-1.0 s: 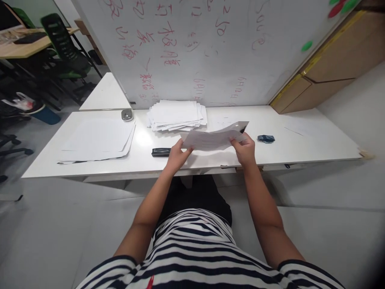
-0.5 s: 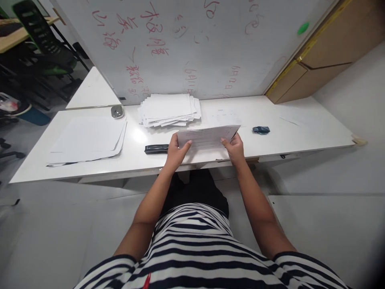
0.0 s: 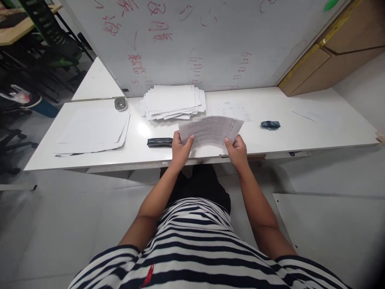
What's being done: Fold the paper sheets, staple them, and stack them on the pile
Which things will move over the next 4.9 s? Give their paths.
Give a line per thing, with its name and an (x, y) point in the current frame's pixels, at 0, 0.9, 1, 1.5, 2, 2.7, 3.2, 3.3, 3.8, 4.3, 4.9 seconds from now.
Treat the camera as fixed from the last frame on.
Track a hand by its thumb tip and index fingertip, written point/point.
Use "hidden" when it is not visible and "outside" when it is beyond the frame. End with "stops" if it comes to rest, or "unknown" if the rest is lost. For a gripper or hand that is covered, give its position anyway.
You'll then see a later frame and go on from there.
printed paper sheets with text: (209, 135) (209, 150) (204, 154) (188, 157) (187, 159) (211, 150) (203, 139) (195, 126) (171, 97) stops
left hand: (193, 136)/(187, 133) (170, 144)/(168, 137) (168, 144)/(167, 139) (167, 145)/(167, 138) (183, 129)/(174, 135) (167, 146)/(164, 140) (169, 148)/(164, 139) (169, 148)/(164, 141) (169, 148)/(162, 141) (169, 146)/(162, 140) (167, 145)/(161, 135)
right hand: (226, 138)/(225, 136) (227, 157)/(227, 153) (222, 160)/(222, 156) (206, 161)/(205, 157) (204, 163)/(203, 158) (229, 149)/(229, 148) (226, 142)/(225, 141) (216, 127)/(216, 126) (205, 109)/(208, 97) (214, 119)/(220, 114) (223, 115)/(223, 115)

